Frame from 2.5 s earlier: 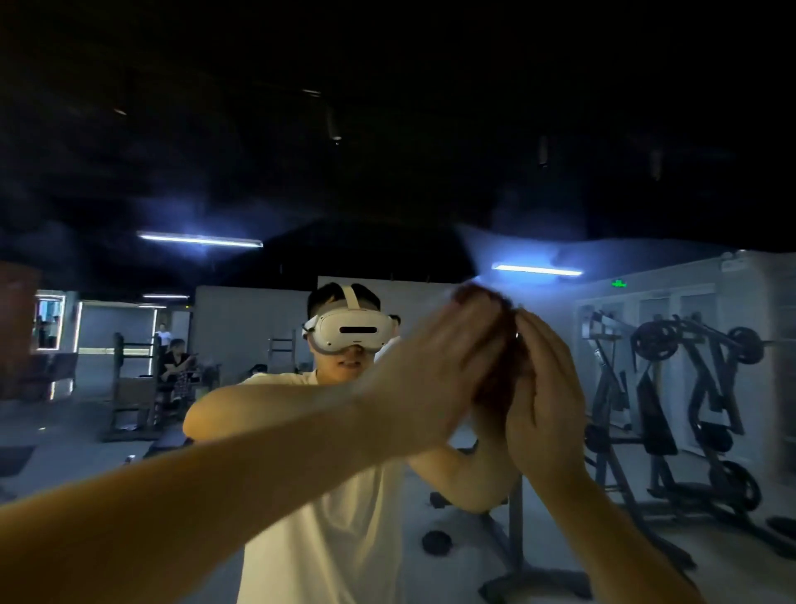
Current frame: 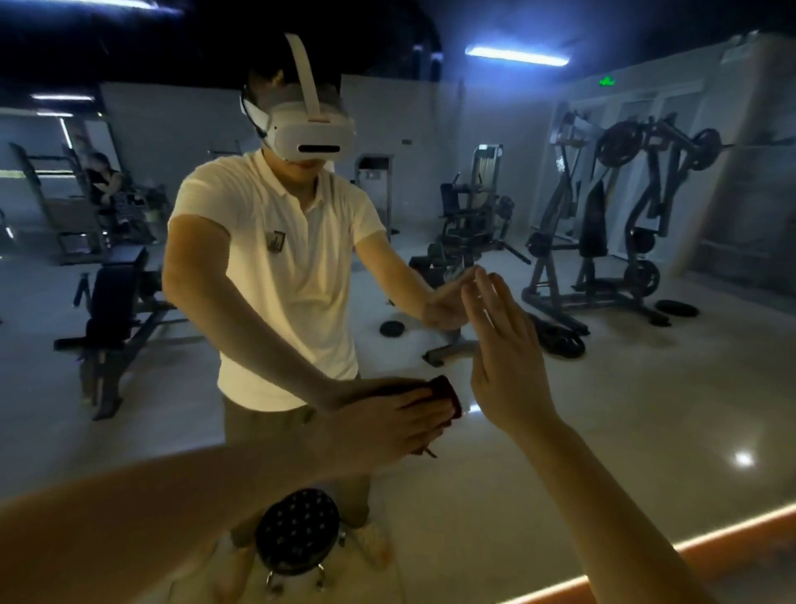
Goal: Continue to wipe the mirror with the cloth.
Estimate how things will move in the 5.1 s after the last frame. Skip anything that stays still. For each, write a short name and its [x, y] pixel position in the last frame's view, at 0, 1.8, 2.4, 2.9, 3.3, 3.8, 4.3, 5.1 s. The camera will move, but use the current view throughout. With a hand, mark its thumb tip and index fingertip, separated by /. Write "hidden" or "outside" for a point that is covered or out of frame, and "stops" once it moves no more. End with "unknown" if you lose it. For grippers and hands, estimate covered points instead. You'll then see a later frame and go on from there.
dark red cloth: [429, 401] [464, 91] outside outside outside outside outside outside
left hand: [393, 353]/[427, 318] [467, 146]/[492, 72] outside outside [595, 6]/outside outside [533, 52]/outside [699, 16]/outside
right hand: [490, 343]/[474, 282] [561, 283]/[579, 204] [562, 136]/[585, 67] [596, 52]/outside [626, 38]/outside [536, 18]/outside [563, 42]/outside [685, 119]/[689, 62]

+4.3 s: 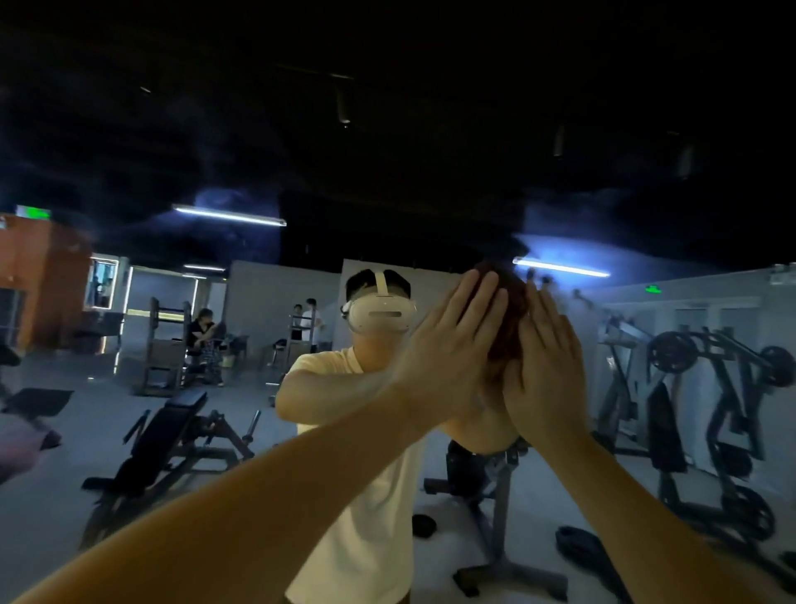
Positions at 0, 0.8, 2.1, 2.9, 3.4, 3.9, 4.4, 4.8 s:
dark red cloth: [500, 311] [619, 293] [452, 421] [452, 510] [628, 569] outside outside [568, 601]
left hand: [486, 345]/[493, 287] [628, 329]/[624, 268] [440, 450]/[469, 405] [421, 535]/[482, 516] outside outside outside outside
right hand: [511, 339]/[520, 295] [647, 400]/[638, 354] [623, 506]/[643, 447] outside/[665, 534] outside/[693, 568] outside/[692, 591] outside [780, 574]/[783, 523]

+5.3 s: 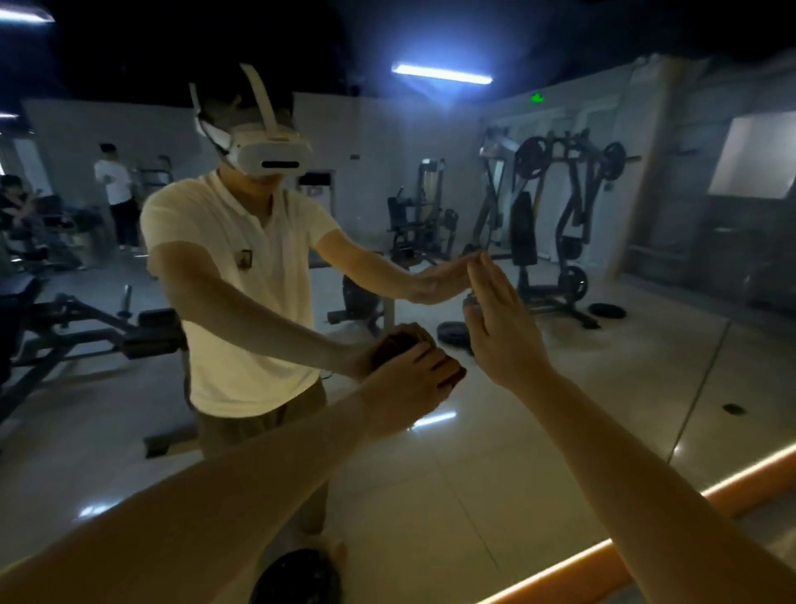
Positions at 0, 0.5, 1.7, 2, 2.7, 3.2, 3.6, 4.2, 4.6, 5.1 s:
dark red cloth: [417, 355] [416, 296] [434, 278] [357, 112] outside outside [550, 43] outside [583, 9] [493, 7]
left hand: [417, 393]/[454, 366] [405, 323]/[430, 303] [415, 312]/[452, 296] [353, 155]/[361, 103] [395, 11]/outside outside [538, 100]/[560, 32] outside [587, 52]/outside [510, 19]/outside
right hand: [468, 303]/[476, 261] [502, 280]/[490, 235] [537, 276]/[522, 224] [531, 237]/[533, 180] [514, 154]/[510, 110] [553, 67]/[547, 29] [594, 38]/outside [527, 60]/[514, 24] [644, 92]/[656, 51] [637, 116]/[651, 68]

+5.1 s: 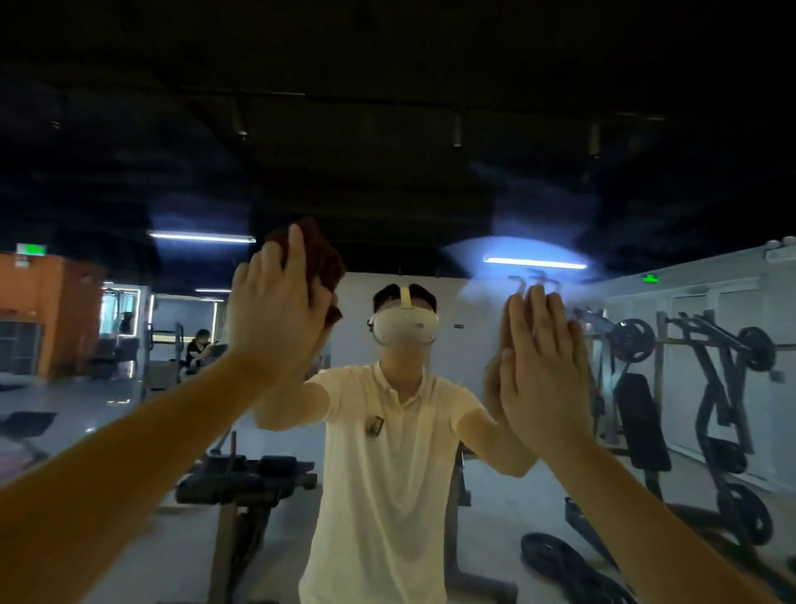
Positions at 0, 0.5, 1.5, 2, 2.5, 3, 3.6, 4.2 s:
dark red cloth: [308, 265] [442, 361] [307, 427] [322, 509] outside [521, 586] [472, 543] [546, 492]
left hand: [316, 274]/[283, 230] [434, 408]/[438, 341] [321, 441]/[280, 402] [329, 539]/[300, 482] outside outside/[487, 570] [482, 560]/[434, 529] [540, 528]/[534, 463]
right hand: [513, 345]/[526, 298] [521, 405]/[532, 352] [505, 480]/[516, 415] [543, 579]/[547, 506] outside/[554, 557] [708, 599]/[712, 508] outside/[717, 512] [721, 503]/[718, 437]

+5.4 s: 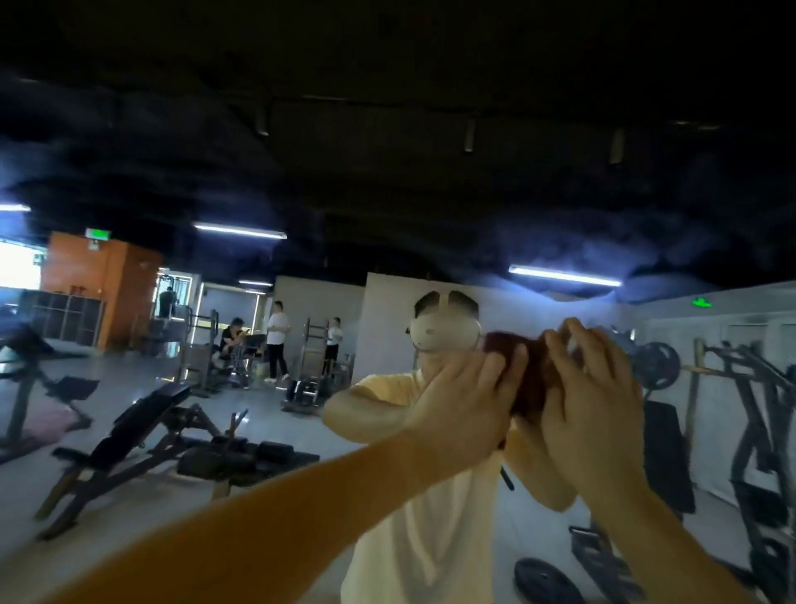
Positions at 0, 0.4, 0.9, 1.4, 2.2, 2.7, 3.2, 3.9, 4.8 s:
dark red cloth: [516, 371] [313, 209] [381, 250] [322, 273] [616, 352] [616, 231] [650, 238] [720, 255] [601, 497]
left hand: [500, 399]/[506, 340] [317, 219]/[283, 183] [378, 291]/[373, 218] [336, 281]/[300, 245] [615, 397]/[607, 326] [615, 265]/[608, 204] [626, 271]/[661, 206] [698, 295]/[729, 236] [574, 536]/[611, 471]
right hand: [553, 378]/[556, 339] [538, 353]/[563, 310] [520, 337]/[532, 293] [460, 354]/[485, 303] [723, 391]/[715, 335] [693, 415]/[693, 359] outside outside [779, 426]/outside

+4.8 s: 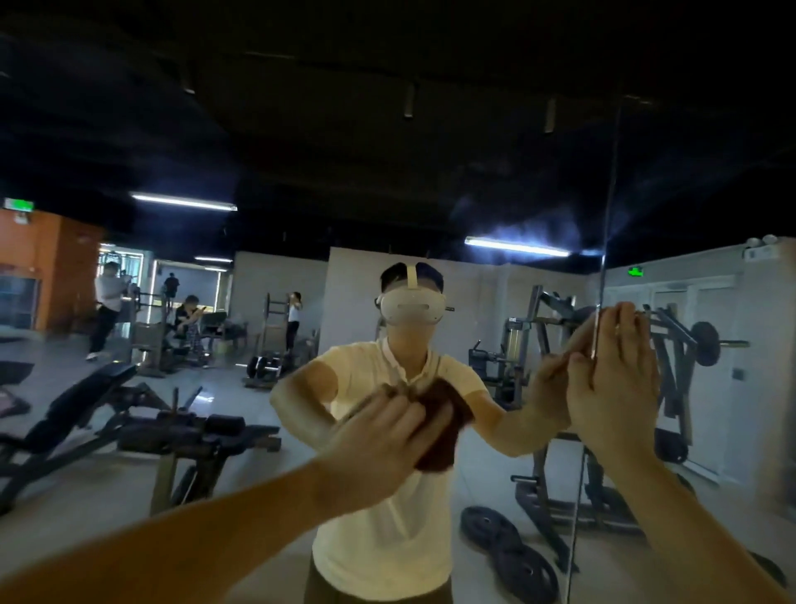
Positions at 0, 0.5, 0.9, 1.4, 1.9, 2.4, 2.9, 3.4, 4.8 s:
dark red cloth: [435, 423] [427, 294] [491, 449] [553, 426] [506, 479] [489, 599] outside outside [405, 459]
left hand: [411, 459]/[443, 401] [434, 328]/[423, 272] [464, 460]/[508, 430] [529, 449]/[562, 403] [491, 505]/[516, 460] outside/[497, 587] outside [239, 552]/[226, 483] [267, 596]/[278, 544]
right hand: [582, 353]/[617, 311] [590, 378]/[605, 329] [609, 435]/[615, 389] [602, 473]/[608, 424] [614, 551]/[615, 484] outside/[584, 543] outside outside [413, 479]/[414, 446]

